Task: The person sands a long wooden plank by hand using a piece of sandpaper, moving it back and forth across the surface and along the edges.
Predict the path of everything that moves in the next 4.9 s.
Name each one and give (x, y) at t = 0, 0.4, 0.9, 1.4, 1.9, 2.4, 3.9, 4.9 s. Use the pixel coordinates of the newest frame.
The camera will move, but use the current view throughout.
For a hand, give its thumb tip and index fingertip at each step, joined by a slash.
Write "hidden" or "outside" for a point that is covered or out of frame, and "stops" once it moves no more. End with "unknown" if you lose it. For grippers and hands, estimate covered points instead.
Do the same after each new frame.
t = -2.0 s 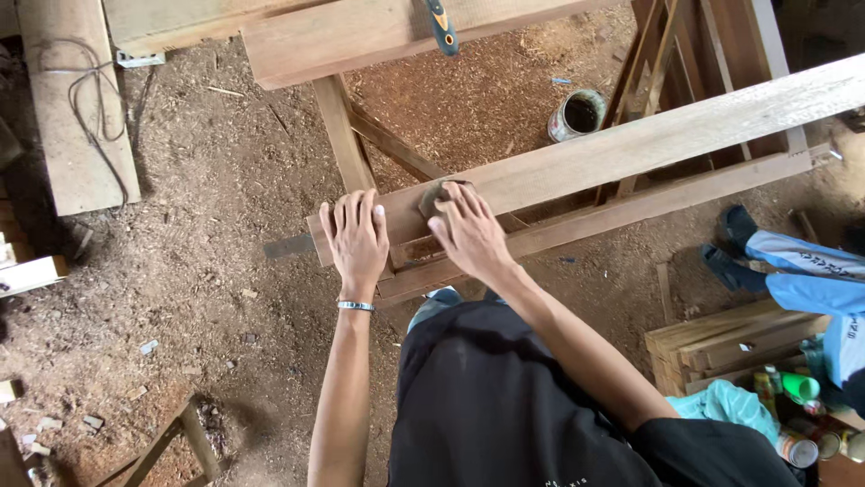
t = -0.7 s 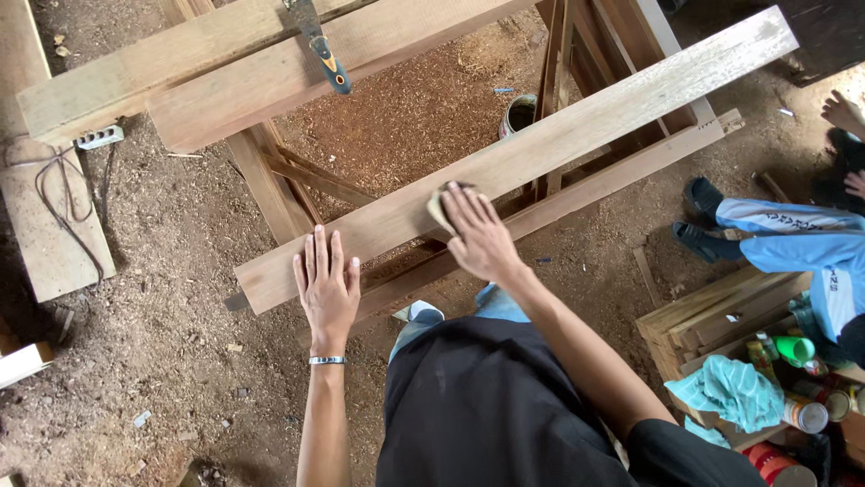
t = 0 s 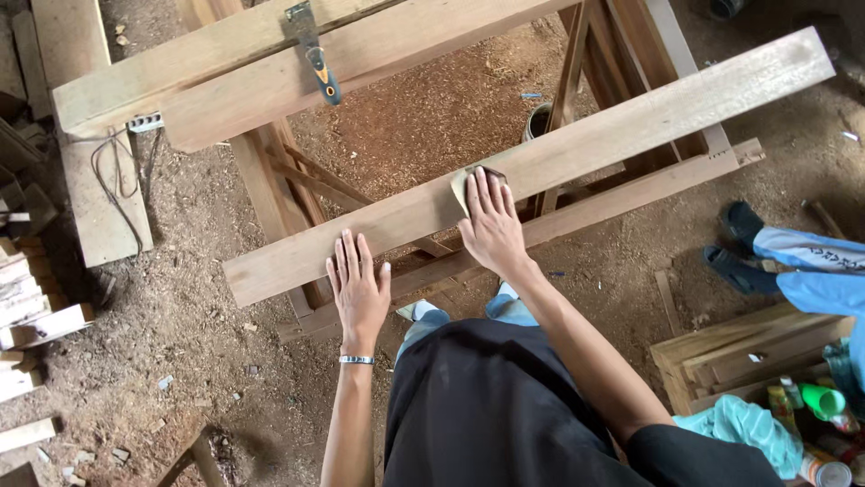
folded piece of sandpaper: (477, 189) (439, 218) (435, 204) (438, 199) (584, 133) (504, 168) (459, 194) (501, 173)
left hand: (385, 263)/(356, 232) (389, 267)/(361, 229) (405, 254)/(372, 213) (397, 255)/(367, 212) (402, 250)/(356, 215) (376, 246)/(360, 215) (396, 258)/(364, 218) (393, 254)/(354, 216)
right hand: (462, 216)/(468, 176) (441, 239)/(439, 197) (442, 230)/(443, 186) (451, 229)/(448, 185) (574, 168)/(576, 126) (528, 203)/(507, 168) (441, 242)/(458, 174) (496, 203)/(500, 160)

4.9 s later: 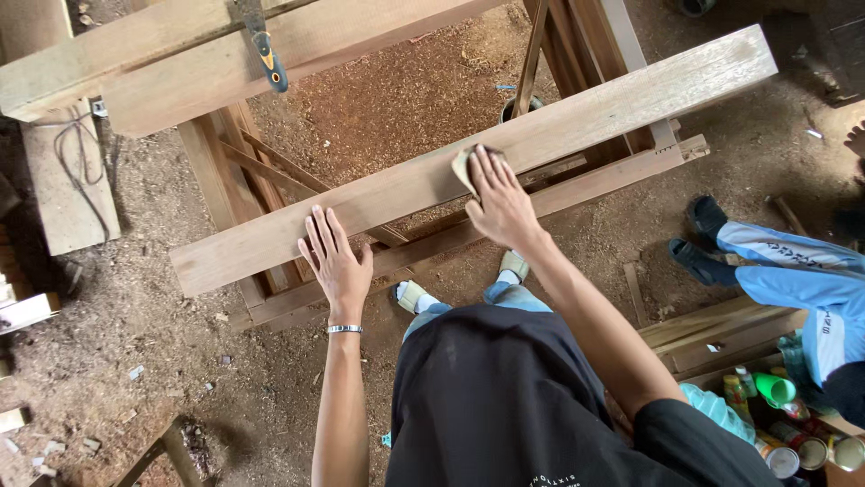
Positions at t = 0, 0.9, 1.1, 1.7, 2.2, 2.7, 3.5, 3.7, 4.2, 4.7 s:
folded piece of sandpaper: (476, 166) (479, 161) (490, 181) (518, 168) (513, 162) (529, 157) (585, 141) (553, 141) (566, 137) (577, 142)
left hand: (366, 246)/(324, 208) (363, 244)/(327, 208) (420, 217)/(386, 187) (485, 196)/(456, 167) (468, 210)/(458, 163) (474, 211)/(457, 163) (476, 207)/(460, 156) stops
right hand: (470, 197)/(475, 152) (478, 191)/(482, 144) (498, 208)/(493, 164) (516, 208)/(512, 152) (497, 202)/(499, 142) (514, 199)/(518, 139) (584, 163)/(570, 128) (554, 161)/(539, 125) (562, 158)/(550, 123) (567, 175)/(557, 129)

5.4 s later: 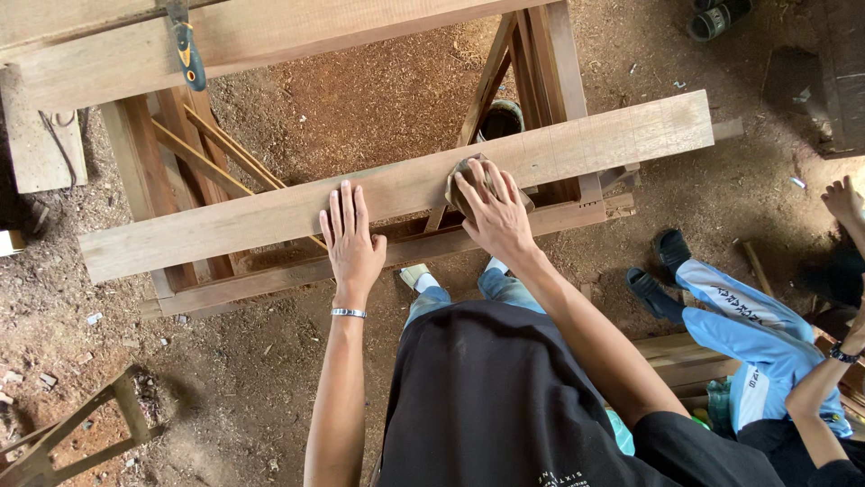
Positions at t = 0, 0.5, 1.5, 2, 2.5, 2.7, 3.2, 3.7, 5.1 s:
folded piece of sandpaper: (480, 187) (481, 190) (531, 187) (527, 196) (504, 196) (538, 186) (554, 186) (476, 205) (533, 199)
right hand: (466, 222)/(460, 175) (472, 221)/(463, 180) (505, 197)/(498, 159) (516, 212)/(498, 172) (479, 214)/(468, 177) (508, 203)/(500, 163) (543, 206)/(526, 168) (467, 224)/(450, 189) (518, 216)/(505, 182)

